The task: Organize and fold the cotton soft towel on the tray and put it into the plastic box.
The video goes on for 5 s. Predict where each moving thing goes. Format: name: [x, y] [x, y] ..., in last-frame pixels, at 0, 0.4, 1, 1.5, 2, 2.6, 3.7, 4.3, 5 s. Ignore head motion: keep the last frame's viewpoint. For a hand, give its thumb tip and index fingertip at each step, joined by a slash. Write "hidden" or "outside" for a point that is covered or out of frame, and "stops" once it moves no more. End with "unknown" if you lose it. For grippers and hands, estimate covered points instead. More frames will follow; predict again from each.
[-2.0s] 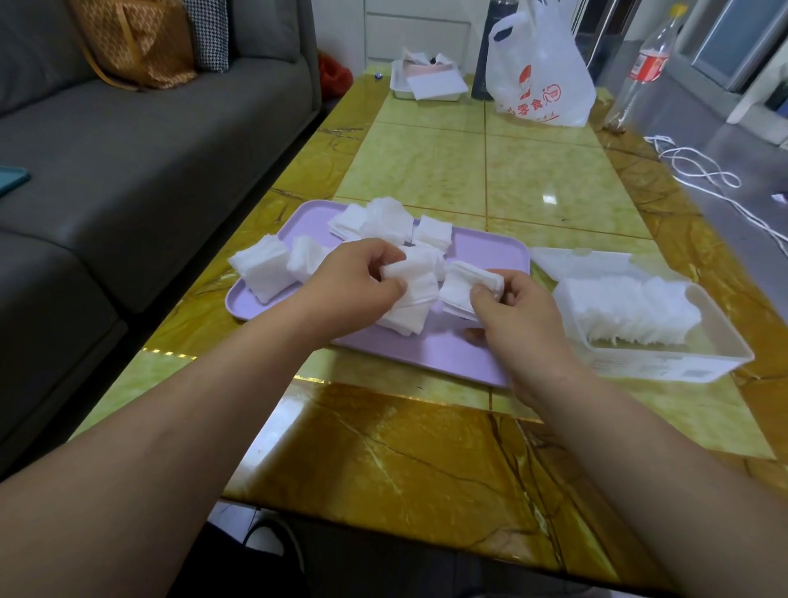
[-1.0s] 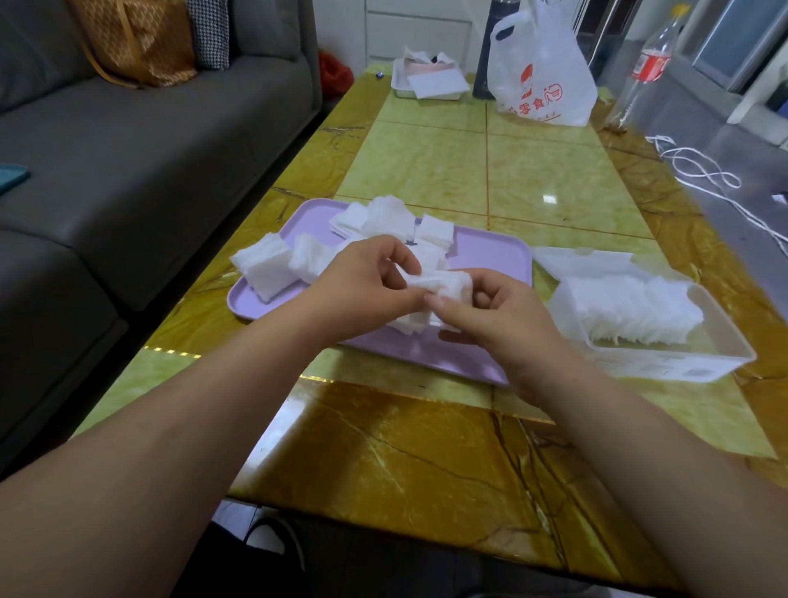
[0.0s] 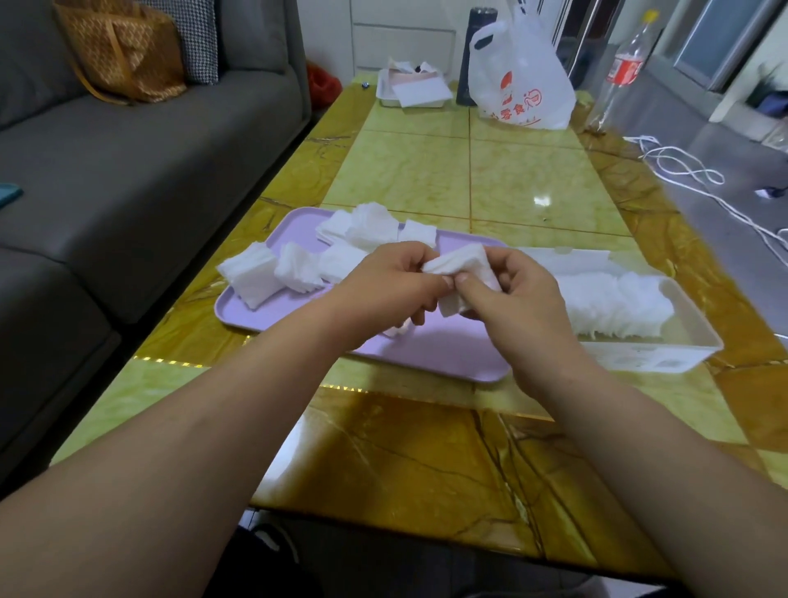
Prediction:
small stack of white cotton towels: [461, 271] [549, 270] [748, 279] [724, 277] [671, 293] [666, 304] hidden hidden hidden
thick pile of white cotton towels: [250, 273] [250, 273] [250, 273] [250, 273] [250, 273] [250, 273] [250, 273] [244, 280] [313, 275]
left hand: [446, 283]/[440, 287] [516, 269]/[517, 283] [659, 308]/[669, 303] [667, 314]/[649, 328] [638, 317]/[619, 337] [631, 320]/[637, 318] [397, 289]/[408, 279] [334, 307]/[322, 271] [419, 306]/[431, 272]
right hand: [461, 273]/[465, 259] [538, 271]/[533, 271] [764, 282]/[767, 285] [716, 279]/[728, 279] [665, 308]/[689, 294] [666, 295]/[666, 289] [435, 306]/[426, 278] [377, 326]/[381, 292] [451, 295]/[445, 305]

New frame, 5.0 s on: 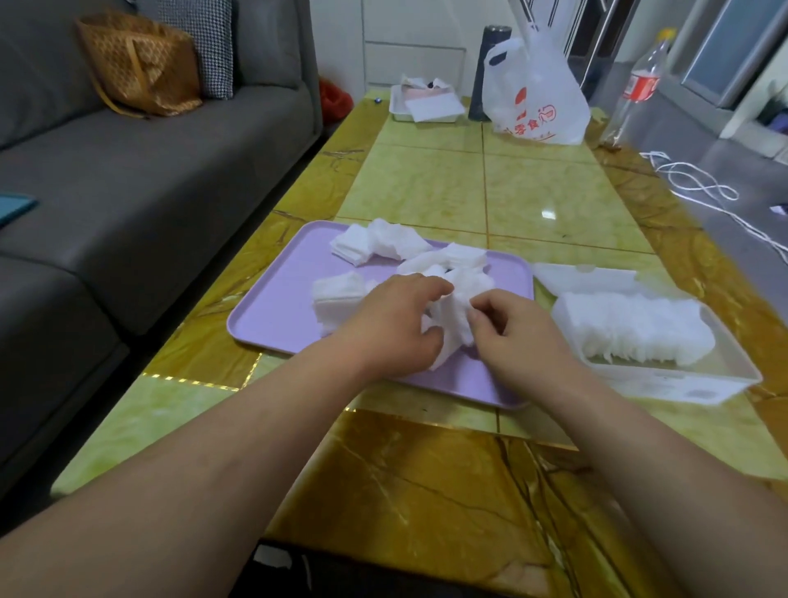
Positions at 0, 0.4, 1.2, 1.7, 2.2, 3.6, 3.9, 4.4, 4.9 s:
small stack of white cotton towels: [456, 308] [458, 298] [472, 320] [474, 319] [452, 334] [479, 324] stops
left hand: [439, 326]/[451, 289] [444, 303]/[441, 302] [433, 348]/[419, 318] [416, 328]/[432, 299] [443, 338]/[443, 311] [437, 327]/[438, 306] [424, 323]/[423, 300] [436, 321]/[431, 299] [425, 317]/[430, 307]
right hand: [473, 315]/[466, 325] [467, 301]/[463, 281] [486, 312]/[482, 311] [485, 314]/[485, 307] [463, 336]/[449, 328] [488, 328]/[483, 296] [488, 325]/[485, 298] [483, 332]/[481, 302] [482, 333]/[480, 303]

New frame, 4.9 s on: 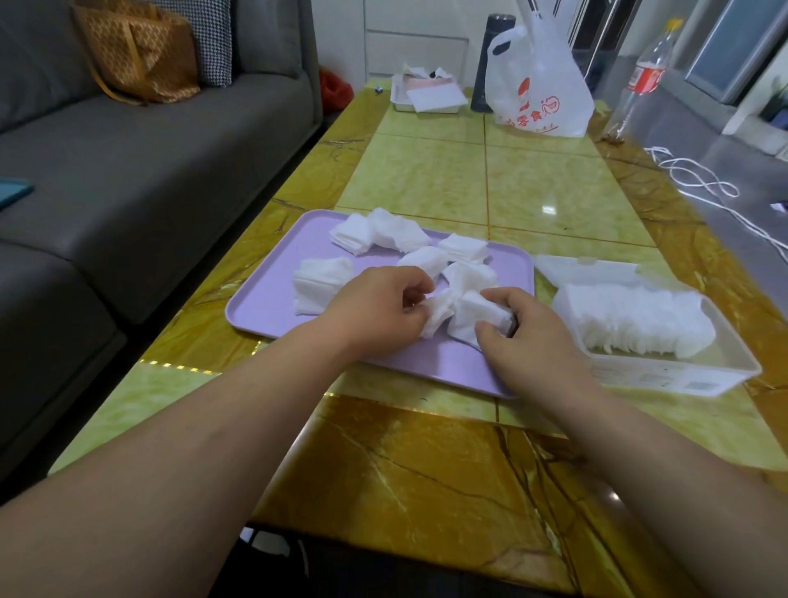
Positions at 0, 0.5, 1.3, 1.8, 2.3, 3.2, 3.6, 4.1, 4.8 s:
small stack of white cotton towels: [479, 317] [482, 316] [465, 324] [478, 320] [477, 325] [468, 338] [464, 338] [468, 325] [463, 314]
left hand: [425, 306]/[431, 296] [429, 267]/[439, 266] [454, 310]/[445, 306] [431, 323]/[421, 301] [411, 317]/[424, 308] [454, 329]/[452, 320] [454, 326]/[452, 318] [459, 339]/[452, 326] [456, 328]/[447, 323]
right hand: [483, 323]/[481, 293] [492, 317]/[491, 289] [471, 329]/[462, 295] [483, 321]/[480, 290] [482, 324]/[476, 298] [476, 338]/[469, 311] [478, 348]/[466, 309] [470, 342]/[457, 310] [468, 340]/[450, 296]

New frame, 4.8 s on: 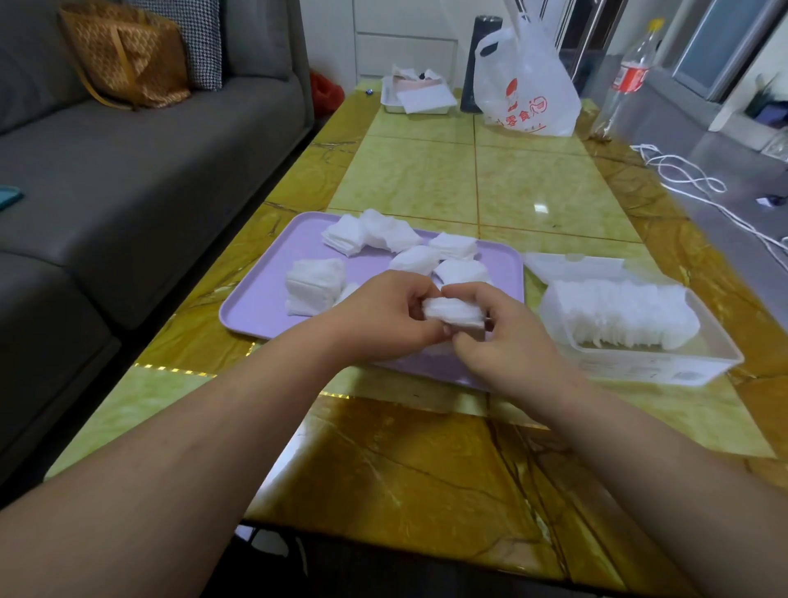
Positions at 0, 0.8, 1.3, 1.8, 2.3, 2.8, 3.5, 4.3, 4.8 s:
small stack of white cotton towels: [453, 312] [550, 281] [719, 286] outside [777, 295] [746, 318] [689, 340] hidden hidden
translucent plastic box: [632, 332] [632, 332] [632, 332] [632, 332] [638, 372] [629, 372] [614, 364] [634, 364] [631, 350]
left hand: [446, 325]/[438, 321] [529, 289]/[528, 288] [609, 327]/[618, 322] [692, 337]/[713, 321] [730, 390]/[704, 346] [690, 355]/[675, 364] [668, 353]/[659, 359] [639, 366]/[643, 380] [635, 360]/[645, 370]
right hand: [458, 336]/[440, 294] [550, 293]/[557, 282] [722, 288]/[729, 286] outside [780, 301]/outside [729, 326]/[741, 311] [698, 349]/[688, 340] [682, 339]/[679, 363] [665, 359]/[636, 362]

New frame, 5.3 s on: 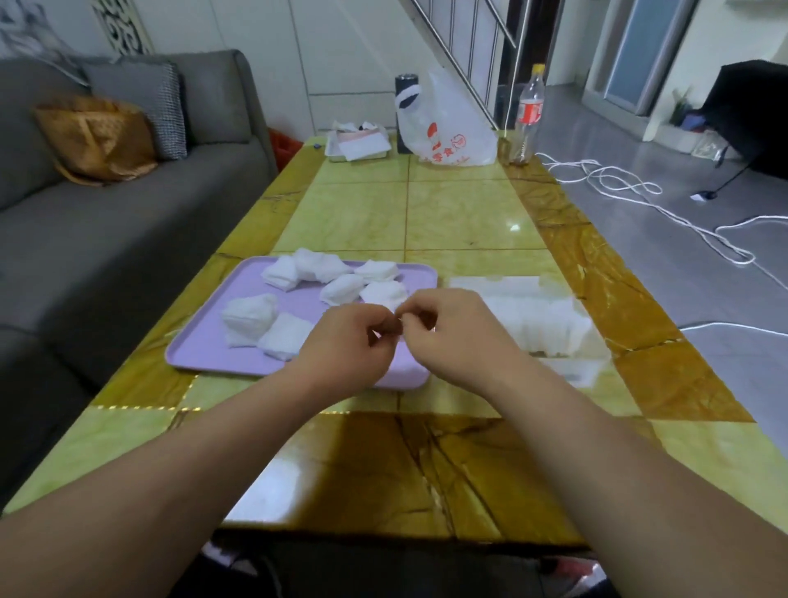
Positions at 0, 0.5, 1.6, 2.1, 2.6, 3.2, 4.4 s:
small stack of white cotton towels: [375, 319] [375, 323] [381, 318] [381, 324] [396, 332] [393, 328] [392, 326]
left hand: [386, 336]/[406, 337] [332, 337]/[341, 310] [344, 327]/[350, 326] [355, 320]/[356, 333] [322, 337]/[328, 317] [321, 307]/[314, 306] [332, 346]/[327, 319]
right hand: [413, 319]/[394, 323] [371, 343]/[378, 350] [369, 327]/[358, 297] [368, 307]/[359, 302] [380, 321]/[386, 311] [376, 331]/[386, 311] [385, 330]/[376, 314]

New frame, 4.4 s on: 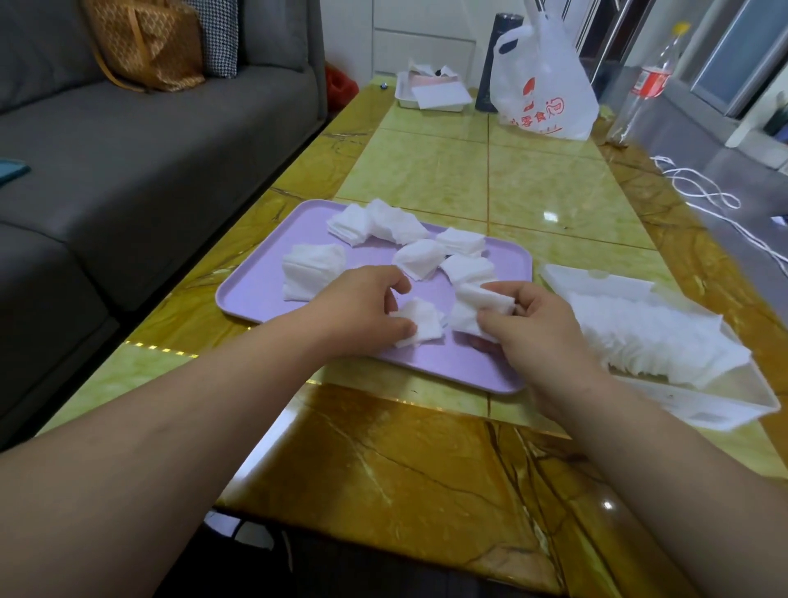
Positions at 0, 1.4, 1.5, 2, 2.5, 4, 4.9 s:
small stack of white cotton towels: [480, 311] [462, 308] [458, 318] [450, 312] [469, 316] [453, 316] [480, 307]
white cotton towel: [419, 321] [412, 331] [412, 331] [412, 331] [412, 331] [412, 331] [414, 297]
left hand: [414, 323]/[408, 289] [442, 290]/[439, 284] [443, 306]/[445, 299] [440, 296]/[441, 292] [450, 295]/[456, 297] [453, 325]/[442, 314] [411, 301]/[394, 285]
right hand: [482, 315]/[477, 295] [461, 319]/[455, 295] [454, 326]/[447, 298] [459, 310]/[439, 298] [475, 294]/[460, 292] [453, 301]/[442, 292] [491, 311]/[488, 282]

